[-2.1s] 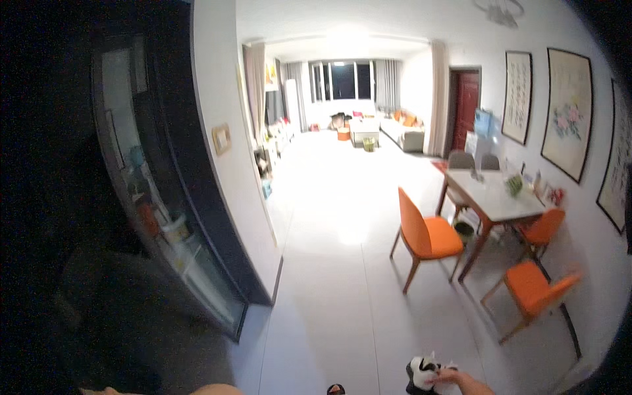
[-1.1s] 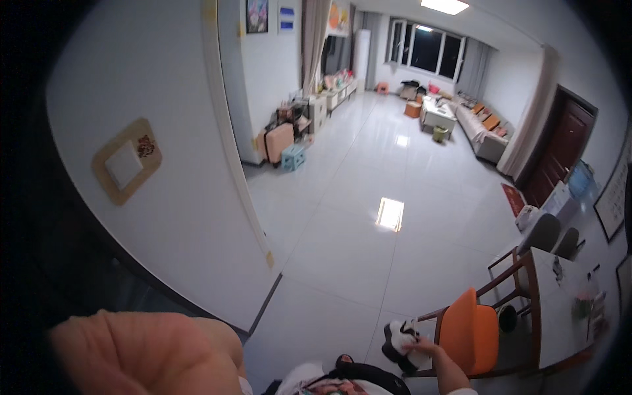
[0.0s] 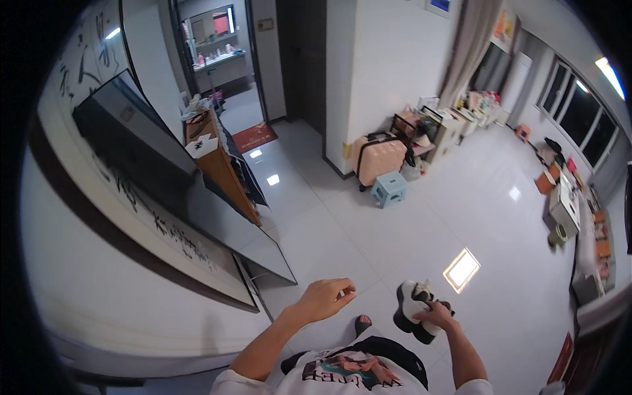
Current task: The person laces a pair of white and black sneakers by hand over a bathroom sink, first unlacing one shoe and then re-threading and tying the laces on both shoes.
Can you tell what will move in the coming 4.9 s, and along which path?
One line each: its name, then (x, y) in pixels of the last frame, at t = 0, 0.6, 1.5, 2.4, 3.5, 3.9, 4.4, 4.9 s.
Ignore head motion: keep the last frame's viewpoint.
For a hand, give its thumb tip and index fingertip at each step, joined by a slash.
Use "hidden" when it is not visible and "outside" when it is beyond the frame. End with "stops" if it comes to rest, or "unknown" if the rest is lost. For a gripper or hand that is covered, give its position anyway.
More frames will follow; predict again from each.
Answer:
white and black sneaker: (411, 304) (314, 172) (250, 95) (220, 79) (223, 62) (223, 57) (218, 58) (213, 64)
white and black sneaker: (431, 320) (333, 142) (261, 74) (233, 72) (234, 58) (232, 50) (222, 47) (222, 55)
left hand: (354, 296)/(352, 290) (338, 188)/(325, 177) (263, 105)/(261, 99) (226, 81)/(223, 80) (225, 65)/(224, 63) (226, 59)/(225, 58) (221, 61)/(220, 59) (215, 66)/(215, 65)
right hand: (415, 318)/(423, 307) (334, 181)/(335, 172) (270, 97)/(265, 94) (237, 84)/(237, 82) (241, 64)/(242, 62) (237, 57)/(237, 56) (228, 54)/(226, 52) (226, 60)/(224, 60)

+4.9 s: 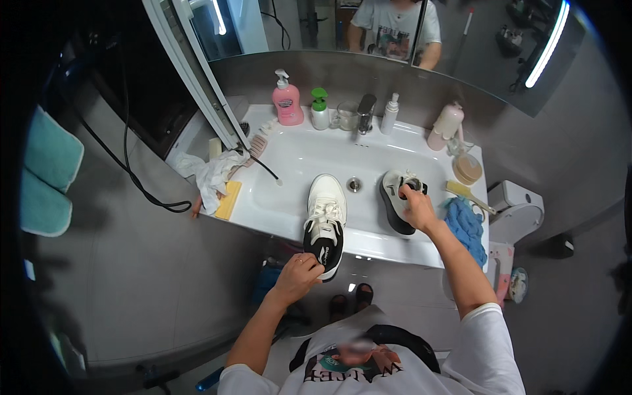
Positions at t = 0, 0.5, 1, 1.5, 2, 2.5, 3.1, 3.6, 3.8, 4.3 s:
white and black sneaker: (403, 199) (408, 192) (384, 192) stops
left hand: (319, 279)/(320, 272) (323, 273)/(315, 259) (328, 264)/(315, 261) (327, 223)/(316, 214) (321, 213)/(321, 214) (304, 208)/(312, 210) (266, 225)/(264, 227) (302, 228)/(316, 238) (298, 238)/(314, 240) (295, 241)/(307, 240)
right hand: (408, 209)/(402, 195) (387, 214)/(387, 200) (330, 222)/(334, 214) (338, 206)/(343, 213) (377, 159)/(378, 169) (335, 223)/(332, 205) (356, 214)/(356, 198) (333, 242)/(334, 230) (333, 252)/(334, 242) (329, 243)/(336, 248)

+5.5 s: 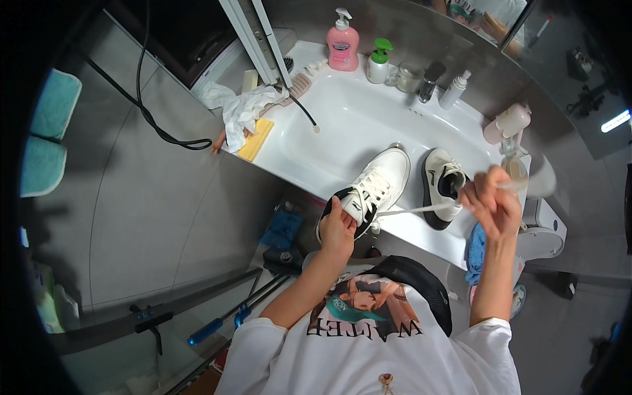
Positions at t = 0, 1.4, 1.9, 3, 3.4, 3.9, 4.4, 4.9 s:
left hand: (334, 196)/(345, 200) (337, 197)/(352, 202) (340, 194)/(355, 198) (368, 222)/(363, 217) (363, 233)/(357, 230) (364, 230)/(358, 230) (361, 227)/(357, 223) (339, 205)/(335, 200)
right hand: (496, 190)/(490, 196) (387, 188)/(382, 192) (403, 173)/(394, 147) (389, 188)/(389, 183) (398, 147)/(397, 140) (366, 192)/(370, 189) (371, 198)/(374, 200) (349, 204)/(355, 206)

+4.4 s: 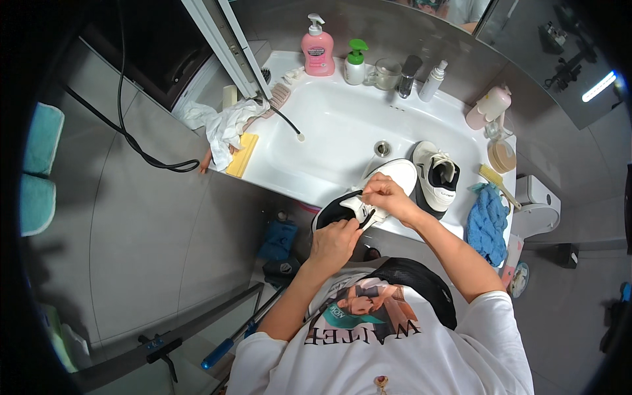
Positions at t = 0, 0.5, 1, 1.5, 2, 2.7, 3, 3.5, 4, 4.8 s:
left hand: (358, 229)/(353, 226) (333, 210)/(329, 206) (337, 202)/(333, 201) (343, 203)/(339, 192) (340, 209)/(346, 209) (341, 201)/(337, 197) (342, 202)/(340, 198) (343, 201)/(339, 198) (340, 210)/(344, 197) (363, 226)/(361, 212)
right hand: (364, 199)/(367, 200) (344, 207)/(349, 209) (355, 202)/(362, 205) (373, 207)/(373, 212) (412, 187)/(412, 181) (388, 201)/(390, 201) (451, 174)/(451, 176) (371, 201)/(366, 198) (386, 201)/(388, 187) (379, 218)/(377, 207)

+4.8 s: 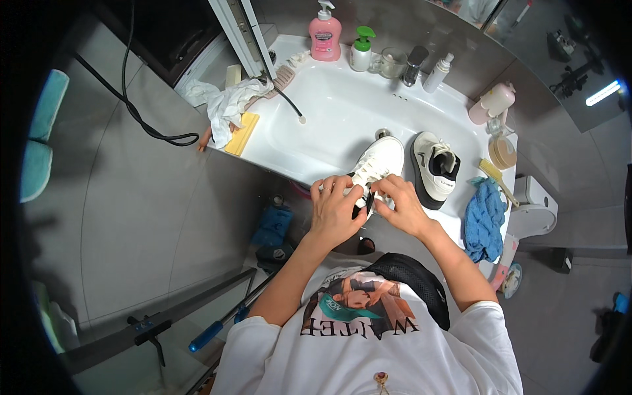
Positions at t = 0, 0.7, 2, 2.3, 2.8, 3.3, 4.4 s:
left hand: (361, 209)/(360, 194) (368, 194)/(370, 189) (371, 169)/(354, 157) (371, 167)/(350, 158) (355, 144)/(334, 144) (340, 139)/(330, 126) (350, 201)/(334, 183)
right hand: (378, 202)/(376, 191) (376, 206)/(383, 209) (369, 218)/(375, 224) (366, 220)/(372, 226) (366, 222)/(371, 227) (362, 226)/(371, 228) (360, 201)/(364, 196)

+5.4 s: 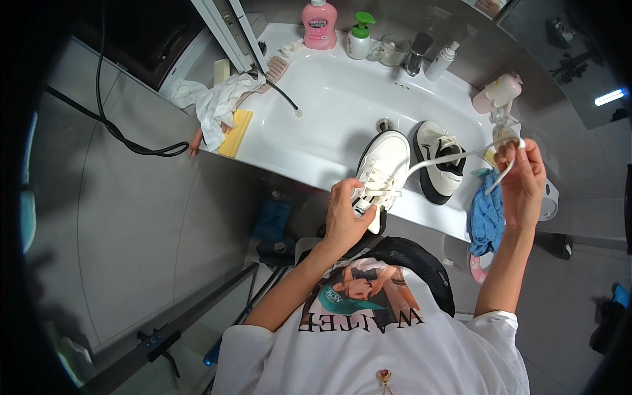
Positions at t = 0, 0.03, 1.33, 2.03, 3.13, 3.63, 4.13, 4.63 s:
white and black sneaker: (376, 184) (376, 183) (374, 191) (377, 190) (383, 186) (400, 187) (409, 183) (409, 183)
white and black sneaker: (439, 161) (439, 161) (439, 161) (439, 161) (452, 162) (443, 161) (447, 159) (450, 158)
left hand: (372, 207)/(359, 184) (371, 208)/(360, 185) (363, 189)/(357, 187) (366, 209)/(354, 179) (360, 210)/(347, 179) (397, 183)/(397, 155) (458, 183)/(461, 176) (458, 215)/(461, 197)
right hand: (522, 152)/(517, 149) (525, 154)/(521, 152) (387, 204)/(387, 189) (419, 182)/(431, 171) (456, 209)/(459, 202) (454, 210)/(462, 198) stops

